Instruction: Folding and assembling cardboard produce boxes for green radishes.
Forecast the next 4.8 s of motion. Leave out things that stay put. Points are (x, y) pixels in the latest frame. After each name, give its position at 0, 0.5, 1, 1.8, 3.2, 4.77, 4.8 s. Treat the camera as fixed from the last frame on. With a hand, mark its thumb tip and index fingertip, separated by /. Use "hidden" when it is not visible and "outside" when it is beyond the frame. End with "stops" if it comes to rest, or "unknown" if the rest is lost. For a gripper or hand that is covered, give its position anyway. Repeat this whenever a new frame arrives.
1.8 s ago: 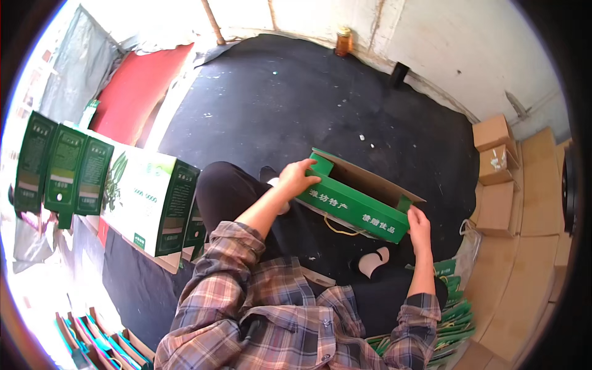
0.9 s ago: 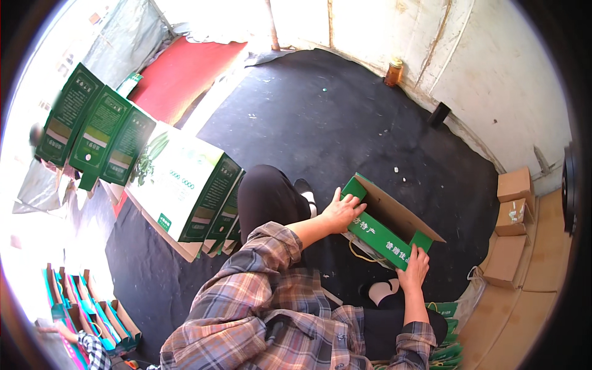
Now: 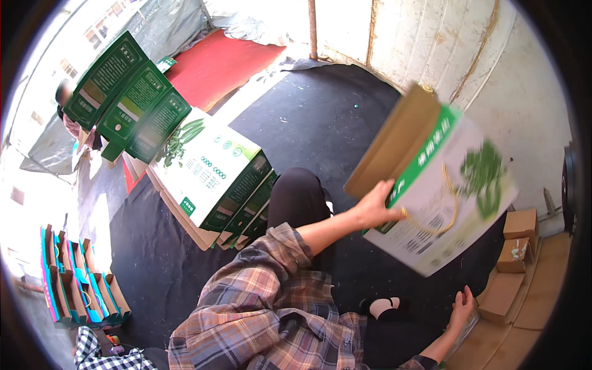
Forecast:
green and white radish box with rope handles: (437, 185) (261, 82) (194, 164) stops
left hand: (402, 217)/(394, 181) (186, 129)/(196, 116) (152, 182)/(166, 178) (146, 179)/(129, 167) (356, 224)/(362, 222) (366, 234)/(372, 231) (367, 232)/(373, 229)
right hand: (460, 293)/(467, 285) (455, 292)/(461, 284) (451, 295)/(456, 286) (452, 295)/(456, 288) outside outside outside

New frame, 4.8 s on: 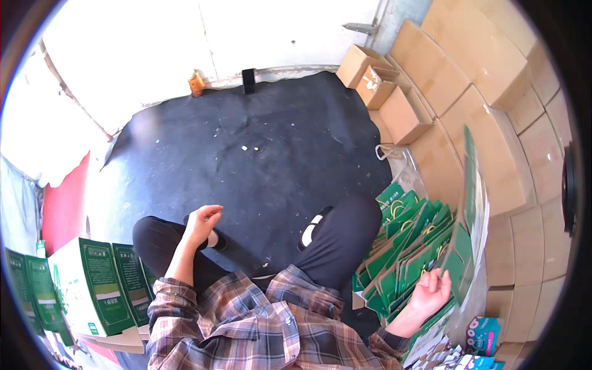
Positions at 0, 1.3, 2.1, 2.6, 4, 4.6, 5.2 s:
green and white radish box with rope handles: (467, 227) (275, 163) (270, 181) (261, 188) (256, 183) (248, 185) (251, 188)
left hand: (218, 215)/(221, 209) (206, 205)/(209, 195) (215, 208)/(208, 185) (208, 209)/(204, 189) (225, 194)/(229, 173) (213, 196)/(207, 183) (202, 199)/(205, 184)
right hand: (448, 274)/(446, 272) (364, 152)/(385, 146) (343, 169)/(350, 145) (336, 177)/(329, 148) (315, 176)/(315, 147) (308, 179)/(297, 156) (307, 176)/(309, 149)

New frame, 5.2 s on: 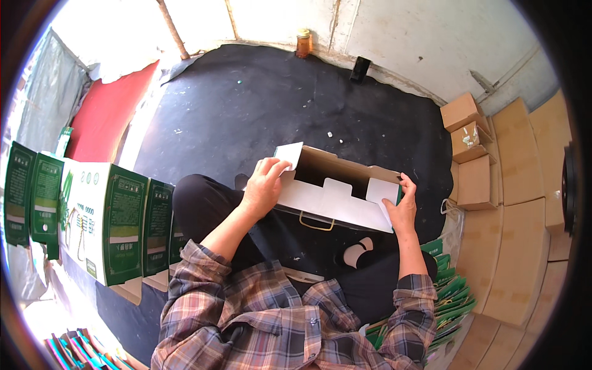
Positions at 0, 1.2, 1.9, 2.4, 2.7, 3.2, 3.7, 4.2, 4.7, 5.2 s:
green and white radish box with rope handles: (333, 190) (335, 194) (327, 211) (332, 184) (335, 182) (337, 189) stops
left hand: (276, 177)/(288, 164) (305, 182)/(300, 151) (278, 154)/(276, 156) (271, 173)/(265, 161) (266, 169)/(273, 174) (271, 179)/(275, 175) (270, 155)/(269, 155) (271, 167)/(285, 150) (286, 179)/(301, 150) (293, 184)/(293, 163)
right hand: (386, 201)/(401, 176) (372, 204)/(386, 179) (405, 189)/(400, 192) (406, 196)/(397, 197) (391, 206)/(385, 205) (385, 220)/(382, 218) (391, 213)/(386, 210) (386, 208)/(393, 197) (378, 203)/(386, 194) (385, 192)/(382, 192)

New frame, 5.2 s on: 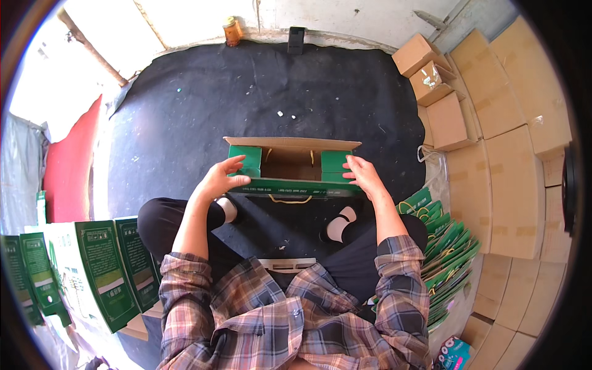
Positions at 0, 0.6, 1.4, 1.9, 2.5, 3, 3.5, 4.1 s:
green and white radish box with rope handles: (292, 168) (293, 167) (296, 163) (289, 150) (143, 64) (28, 286) (65, 277) (64, 310)
left hand: (248, 179)/(244, 157) (260, 192)/(257, 162) (265, 180)/(269, 160) (264, 190)/(256, 158) (89, 200)/(105, 163) unknown
right hand: (348, 158)/(347, 159) (337, 197)/(335, 165) (340, 197)/(338, 166) (368, 168)/(373, 140) (386, 141)/(385, 131) (373, 145)/(370, 134) (368, 151)/(366, 141) (367, 167)/(368, 155)

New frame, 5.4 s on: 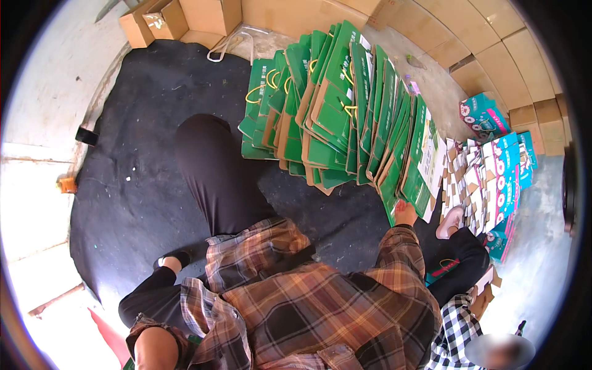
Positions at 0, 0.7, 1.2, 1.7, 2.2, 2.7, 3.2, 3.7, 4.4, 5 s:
green and white radish box with rope handles: (421, 162) (428, 161) (428, 128) (303, 10) (111, 215) (82, 200) (128, 192) (134, 197) (134, 208) (126, 214)
left hand: outside outside (188, 355)/(188, 359) (139, 321)/(133, 313) (99, 265)/(104, 265) (105, 276)/(101, 275) (126, 260)/(120, 255) (126, 258)/(118, 252) (126, 259)/(123, 258) (129, 253)/(108, 257)
right hand: (409, 204)/(407, 202) (421, 184)/(419, 187) (452, 138)/(449, 134) (344, 96)/(337, 67) (165, 173)/(150, 170) (139, 115)/(136, 100) (146, 102)/(178, 64) (168, 123)/(158, 99) (148, 135)/(139, 126) (140, 144)/(116, 129)

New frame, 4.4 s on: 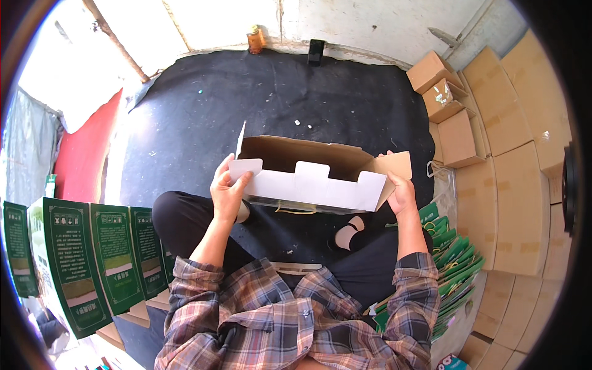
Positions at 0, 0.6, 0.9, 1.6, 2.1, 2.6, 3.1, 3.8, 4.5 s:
green and white radish box with rope handles: (316, 176) (309, 170) (305, 172) (307, 175) (307, 185) (304, 195) (304, 198) (303, 179) (301, 182)
left hand: (249, 174)/(246, 168) (252, 173)/(237, 146) (251, 176)/(237, 146) (255, 178)/(259, 175) (271, 178)/(263, 146) (266, 175)/(259, 158) (243, 175)/(242, 167) (243, 181)/(244, 176) (259, 202)/(253, 179)
right hand: (389, 171)/(388, 153) (385, 169)/(391, 137) (371, 169)/(364, 150) (357, 170)/(361, 161) (344, 187)/(355, 163) (354, 178)/(362, 173) (371, 180)/(363, 189) (360, 199)/(356, 195) (361, 182)/(357, 180)

